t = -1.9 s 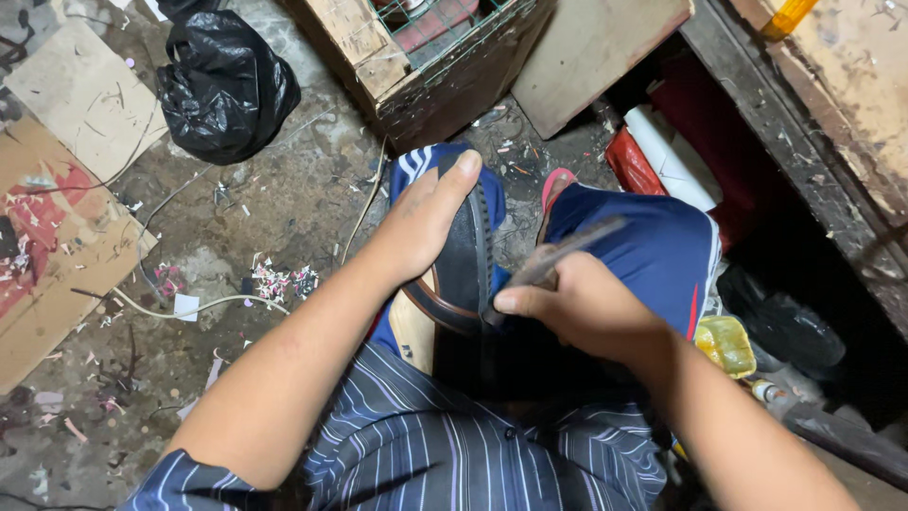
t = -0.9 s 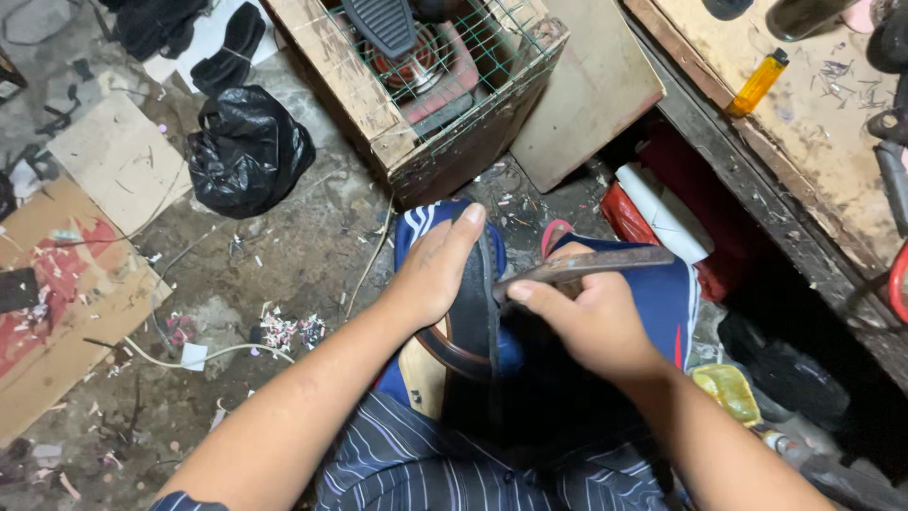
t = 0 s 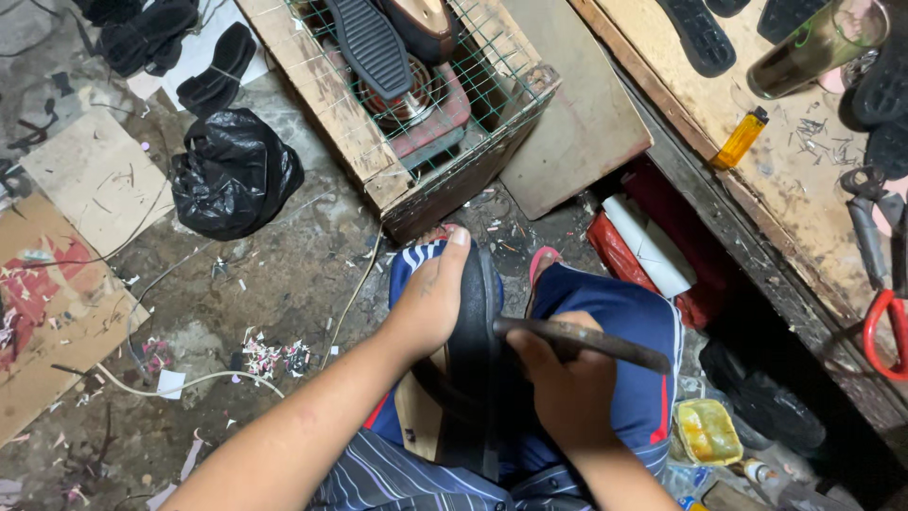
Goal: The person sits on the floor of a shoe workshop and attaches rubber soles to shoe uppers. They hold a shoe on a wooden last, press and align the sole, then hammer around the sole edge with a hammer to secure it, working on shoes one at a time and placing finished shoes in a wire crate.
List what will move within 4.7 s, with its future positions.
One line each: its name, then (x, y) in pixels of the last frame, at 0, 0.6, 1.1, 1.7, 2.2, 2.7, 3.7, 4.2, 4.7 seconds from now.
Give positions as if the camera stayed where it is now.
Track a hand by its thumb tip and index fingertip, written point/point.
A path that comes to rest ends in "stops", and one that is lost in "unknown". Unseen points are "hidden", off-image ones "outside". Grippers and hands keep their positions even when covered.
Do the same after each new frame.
black shoe with brown-trimmed strap on a wooden last: (457, 362) (463, 364) (540, 333) (503, 391) (433, 390) (463, 318) (454, 314) (447, 293) (530, 287)
cobbler's hammer with wooden handle: (579, 338) (581, 250) (689, 377) (675, 429) outside (587, 492) (589, 432) (577, 378) (664, 432)
left hand: (456, 233)/(468, 285) (484, 255)/(502, 280) (565, 404)/(556, 271) (550, 458)/(543, 348) (394, 361)/(430, 344) (486, 317)/(442, 272) (472, 335)/(430, 287) (468, 316)/(425, 272) (471, 337)/(386, 247)
right hand: (522, 336)/(542, 344) (521, 279)/(540, 274) (632, 383)/(636, 379) (588, 428)/(621, 433) outside (524, 448)/(548, 460) (522, 428)/(540, 441) (515, 371)/(529, 387) (563, 473)/(605, 369)

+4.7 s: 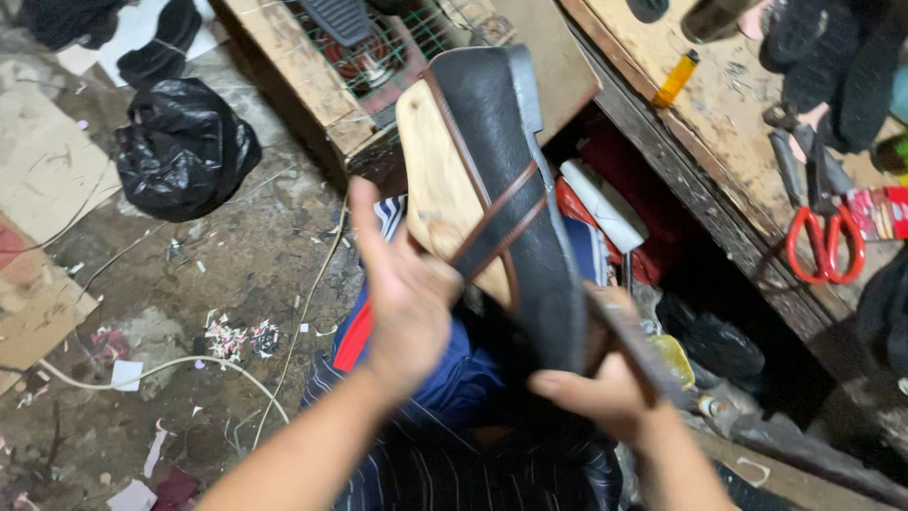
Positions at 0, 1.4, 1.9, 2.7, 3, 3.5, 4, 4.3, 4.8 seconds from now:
black shoe with brown-trimmed strap on a wooden last: (497, 220) (495, 266) (496, 267) (486, 260) (496, 263) (495, 261) (492, 263) (501, 283) (493, 284)
cobbler's hammer with wooden handle: (624, 338) (606, 237) (596, 242) (556, 240) (611, 235) (651, 339) (649, 330) (662, 395) (648, 389)
left hand: (444, 248)/(356, 178) (475, 195)/(448, 181) (476, 196)/(450, 180) (481, 198)/(452, 180) (476, 187)/(451, 172) (480, 175)/(456, 183) (482, 178)/(460, 189) (505, 199)/(470, 191) (500, 200)/(472, 194)
right hand: (537, 386)/(569, 292) (549, 274)/(556, 278) (544, 261)/(547, 263) (506, 256)/(536, 239) (566, 251)/(569, 260) (612, 343)/(614, 353) (598, 343)/(607, 339) (599, 394)/(612, 398) (586, 391)/(612, 384)

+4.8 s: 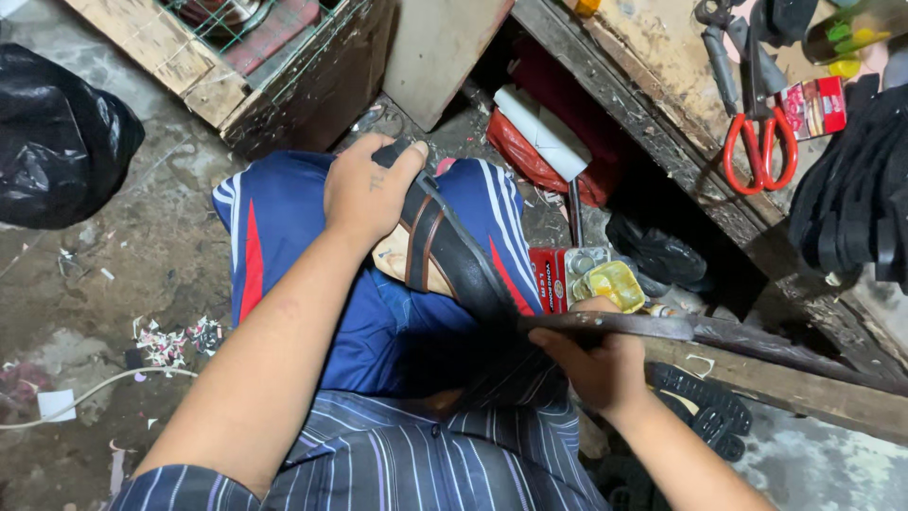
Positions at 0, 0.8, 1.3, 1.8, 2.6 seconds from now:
black shoe with brown-trimmed strap on a wooden last: (434, 244) (431, 216) (430, 213) (433, 222) (391, 275)
cobbler's hammer with wooden handle: (602, 325) (601, 285) (588, 232) (564, 217) (495, 244)
left hand: (424, 151)/(394, 148) (381, 124)/(354, 118) (388, 122)/(358, 117) (390, 120)/(364, 119) (388, 203)/(377, 181)
right hand: (543, 338)/(566, 326) (540, 296)/(562, 297) (527, 261)/(550, 256) (500, 257)/(531, 253) (456, 267)/(464, 277)

